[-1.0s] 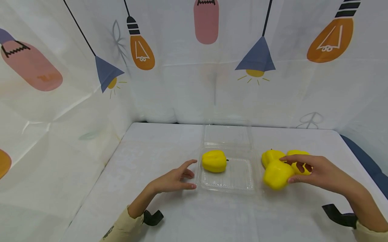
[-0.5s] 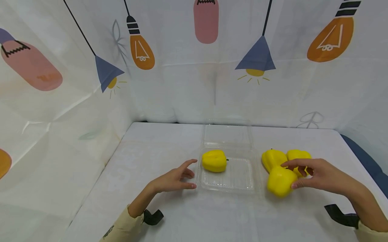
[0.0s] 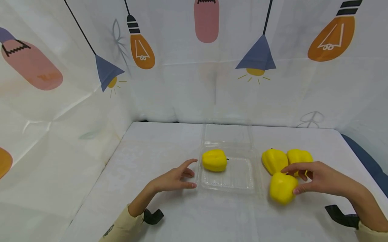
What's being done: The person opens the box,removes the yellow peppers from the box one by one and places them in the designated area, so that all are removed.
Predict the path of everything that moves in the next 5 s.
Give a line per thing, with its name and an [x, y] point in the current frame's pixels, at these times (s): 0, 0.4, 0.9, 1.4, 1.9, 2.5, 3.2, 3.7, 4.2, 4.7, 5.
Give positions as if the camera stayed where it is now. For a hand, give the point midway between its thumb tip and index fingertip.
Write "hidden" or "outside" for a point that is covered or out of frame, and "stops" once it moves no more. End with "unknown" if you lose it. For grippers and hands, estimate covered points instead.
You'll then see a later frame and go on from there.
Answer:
right hand: [292, 183] [292, 186] [291, 188] [292, 186] [292, 184] [281, 176] [264, 168] [253, 164] [245, 163] [235, 164] [232, 163]

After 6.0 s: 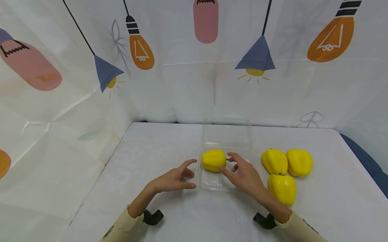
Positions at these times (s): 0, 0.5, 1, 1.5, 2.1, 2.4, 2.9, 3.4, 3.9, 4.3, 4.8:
yellow bell pepper: [214, 161] [214, 161] [214, 161] [214, 162] [213, 162] [214, 162] [216, 162] [218, 163] [224, 162] [229, 162] [235, 162]
right hand: [224, 163] [222, 164] [220, 164] [219, 165] [219, 166] [219, 166] [221, 166] [224, 166] [229, 166] [235, 166] [242, 165]

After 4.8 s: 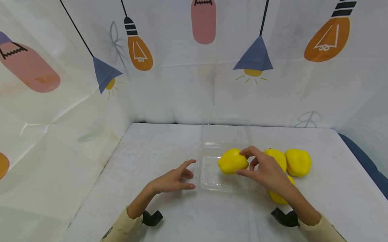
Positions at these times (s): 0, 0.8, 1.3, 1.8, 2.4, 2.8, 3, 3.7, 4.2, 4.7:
yellow bell pepper: [233, 162] [244, 163] [253, 163] [263, 163] [273, 165] [281, 168] [286, 170] [300, 178] [306, 184] [313, 188]
right hand: [240, 165] [253, 167] [263, 166] [273, 165] [285, 166] [294, 168] [299, 170] [313, 176] [320, 181] [326, 184]

